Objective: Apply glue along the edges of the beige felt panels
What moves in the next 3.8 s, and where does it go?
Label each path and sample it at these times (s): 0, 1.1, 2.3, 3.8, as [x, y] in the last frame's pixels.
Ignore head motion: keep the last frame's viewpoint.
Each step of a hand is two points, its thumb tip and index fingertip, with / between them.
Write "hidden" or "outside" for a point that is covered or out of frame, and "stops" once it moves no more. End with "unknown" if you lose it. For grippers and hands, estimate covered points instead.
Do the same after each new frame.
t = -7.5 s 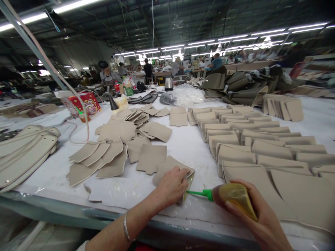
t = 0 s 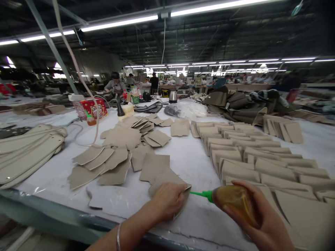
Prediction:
amber glue bottle with green nozzle: [233, 202] [228, 199] [230, 213] [228, 222]
left hand: [182, 194]/[188, 191] [184, 195]/[187, 198] [183, 194]/[189, 187] [184, 195]/[189, 187]
right hand: [226, 201]/[233, 184] [220, 199]/[226, 183] [223, 216]/[226, 198] [222, 224]/[226, 204]

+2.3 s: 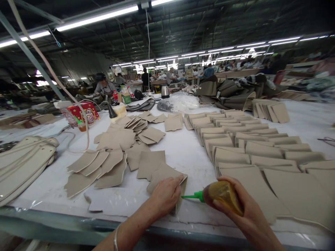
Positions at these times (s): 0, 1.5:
amber glue bottle with green nozzle: [222, 197] [221, 204]
right hand: [216, 200]/[219, 183] [215, 207]/[218, 189]

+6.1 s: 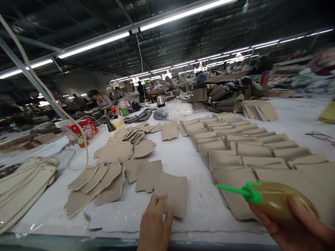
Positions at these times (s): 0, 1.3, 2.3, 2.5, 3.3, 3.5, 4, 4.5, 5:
amber glue bottle with green nozzle: [280, 202] [221, 186] [215, 182] [216, 187] [216, 192] [214, 203] [215, 209] [218, 202] [215, 206]
beige felt panel: [171, 195] [168, 187] [167, 185] [167, 185] [168, 187] stops
left hand: [169, 208]/[169, 196] [174, 189]/[185, 182] [178, 193]/[182, 190] [178, 193]/[182, 190] [177, 192]/[183, 182] [178, 192]/[183, 182] stops
right hand: [286, 198]/[271, 186] [217, 187]/[221, 172] [208, 185]/[212, 171] [209, 186]/[213, 173] [210, 196]/[213, 181] [209, 200]/[212, 185] [211, 205]/[213, 189] stops

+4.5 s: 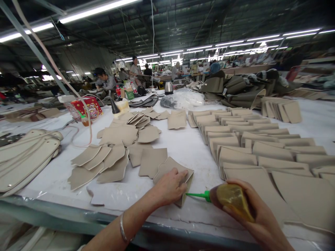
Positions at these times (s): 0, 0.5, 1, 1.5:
amber glue bottle with green nozzle: [231, 200] [227, 203] [228, 195] [231, 185]
right hand: [224, 202]/[227, 186] [223, 204]/[226, 186] [223, 193]/[226, 177] [225, 187]/[229, 173]

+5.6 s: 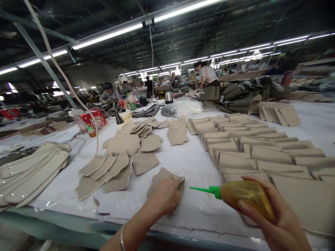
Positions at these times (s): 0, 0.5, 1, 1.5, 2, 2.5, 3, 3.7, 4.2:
amber glue bottle with green nozzle: [245, 198] [213, 186] [216, 188] [218, 187] [216, 202] [215, 210] [218, 204] [218, 198] [218, 189]
left hand: [174, 190]/[182, 186] [175, 191]/[186, 183] [177, 192]/[183, 189] [177, 192]/[186, 183] [176, 193]/[184, 179] [177, 192]/[184, 179] [177, 193]/[184, 180] [177, 192]/[184, 180] [176, 191]/[186, 182]
right hand: [240, 194]/[244, 180] [206, 189]/[209, 173] [209, 189]/[213, 174] [212, 188]/[216, 174] [211, 198]/[214, 182] [210, 208]/[213, 191] [211, 208]/[215, 191] [213, 200]/[216, 184] [213, 192]/[216, 178]

